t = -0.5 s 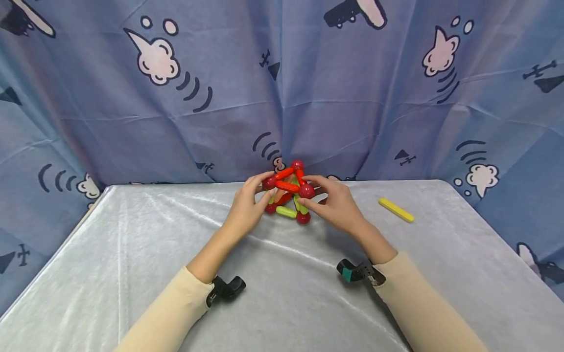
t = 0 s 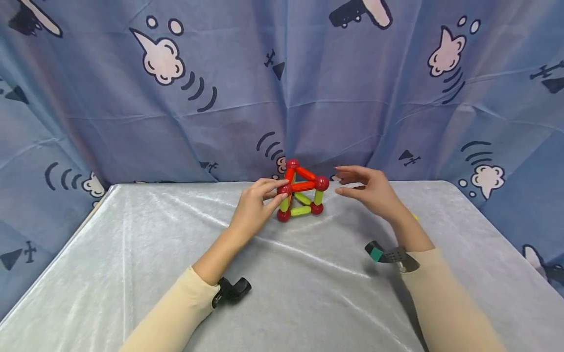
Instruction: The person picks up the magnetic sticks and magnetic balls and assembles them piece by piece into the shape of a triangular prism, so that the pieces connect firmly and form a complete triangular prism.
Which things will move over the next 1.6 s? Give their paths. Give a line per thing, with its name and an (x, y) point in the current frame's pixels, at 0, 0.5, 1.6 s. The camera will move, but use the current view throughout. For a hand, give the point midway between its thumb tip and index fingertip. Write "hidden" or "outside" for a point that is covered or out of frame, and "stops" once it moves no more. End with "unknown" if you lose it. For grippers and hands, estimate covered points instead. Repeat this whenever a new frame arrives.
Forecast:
yellow magnetic stick: (399, 210) (397, 209) (304, 203)
right hand: (347, 181) (398, 207) (309, 201)

